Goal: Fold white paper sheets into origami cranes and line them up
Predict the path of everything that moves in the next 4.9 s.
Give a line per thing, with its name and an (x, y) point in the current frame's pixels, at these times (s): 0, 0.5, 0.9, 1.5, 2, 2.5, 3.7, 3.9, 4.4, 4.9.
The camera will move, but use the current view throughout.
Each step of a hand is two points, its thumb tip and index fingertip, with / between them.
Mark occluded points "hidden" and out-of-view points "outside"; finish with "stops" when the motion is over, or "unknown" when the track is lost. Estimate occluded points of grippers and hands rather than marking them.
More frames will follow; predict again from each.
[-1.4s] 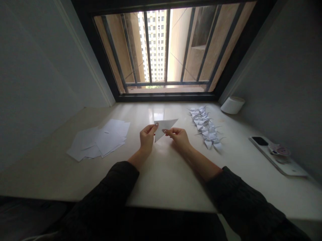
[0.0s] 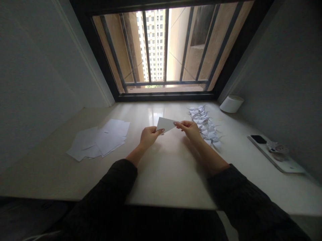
left hand: (164, 130)/(163, 132) (160, 129)/(158, 132) (159, 129)/(159, 130) (161, 130)/(159, 132) (159, 129)/(156, 129) (164, 128)/(164, 131) (158, 124)/(156, 128) (158, 124)/(156, 129) (156, 122)/(158, 126) (157, 123)/(159, 128)
right hand: (176, 123)/(177, 127) (173, 126)/(173, 129) (174, 125)/(172, 130) (176, 122)/(173, 127) (166, 132)/(169, 136) (167, 128)/(166, 132) (172, 126)/(173, 131) (172, 125)/(173, 130) (174, 125)/(175, 130) (175, 124)/(175, 130)

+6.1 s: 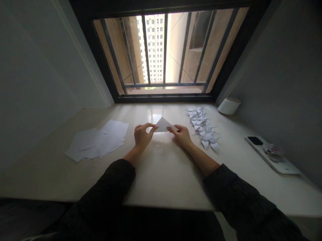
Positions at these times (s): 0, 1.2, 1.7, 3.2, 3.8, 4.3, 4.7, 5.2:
right hand: (169, 128)/(168, 129) (172, 124)/(171, 128) (173, 123)/(173, 127) (172, 124)/(173, 124) (172, 124)/(172, 122) (163, 130)/(163, 133) (166, 129)/(167, 132) (169, 128)/(171, 132)

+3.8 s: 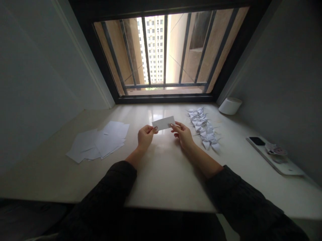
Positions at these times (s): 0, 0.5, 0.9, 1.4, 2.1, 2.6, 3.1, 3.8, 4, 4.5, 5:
left hand: (158, 127)/(156, 130) (161, 128)/(158, 131) (161, 128)/(158, 132) (157, 127)/(155, 131) (159, 128)/(158, 128) (159, 127)/(159, 128) (164, 130)/(163, 132) (162, 129)/(161, 132) (162, 129)/(161, 132) (161, 129)/(160, 131) (161, 131)/(159, 132)
right hand: (172, 125)/(173, 123) (163, 131)/(164, 133) (166, 129)/(167, 132) (169, 129)/(171, 132) (172, 126)/(170, 129) (172, 125)/(170, 129) (171, 126)/(168, 130) (164, 132)/(164, 133) (163, 132)/(163, 133) (165, 131)/(164, 134) (166, 131)/(164, 134)

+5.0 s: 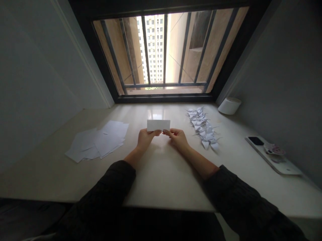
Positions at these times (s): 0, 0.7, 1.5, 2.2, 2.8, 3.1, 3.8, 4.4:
left hand: (161, 131)/(159, 132) (160, 129)/(158, 130) (155, 125)/(157, 129) (159, 129)/(159, 122) (158, 127)/(157, 129) (158, 127)/(158, 130) (154, 125)/(154, 128) (153, 124)/(152, 128)
right hand: (165, 131)/(164, 134) (168, 129)/(167, 132) (171, 126)/(168, 130) (169, 128)/(167, 133) (171, 125)/(165, 127) (166, 129)/(164, 130) (173, 124)/(173, 127) (173, 124)/(172, 129)

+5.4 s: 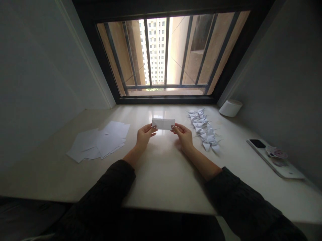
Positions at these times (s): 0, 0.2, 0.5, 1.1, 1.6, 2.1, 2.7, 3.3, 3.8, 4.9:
left hand: (156, 126)/(155, 124) (156, 126)/(156, 125) (156, 127)/(156, 125) (157, 127)/(157, 126) (159, 129)/(158, 131) (161, 130)/(159, 129) (164, 134)/(163, 134) (162, 132)/(162, 132) stops
right hand: (173, 126)/(173, 124) (173, 126)/(173, 126) (174, 126)/(173, 126) (174, 126)/(173, 127) (175, 125)/(174, 126) (175, 125)/(175, 125) (171, 127)/(171, 128) (164, 133)/(165, 134) (166, 133)/(166, 134) (172, 128)/(169, 132)

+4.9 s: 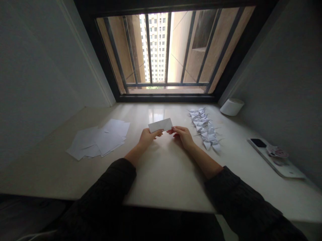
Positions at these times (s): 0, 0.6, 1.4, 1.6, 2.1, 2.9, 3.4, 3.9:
left hand: (163, 130)/(161, 131) (164, 131)/(163, 131) (162, 130)/(160, 132) (161, 130)/(160, 132) (159, 126)/(161, 130) (152, 122)/(149, 114) (161, 129)/(161, 126) (162, 129)/(162, 131)

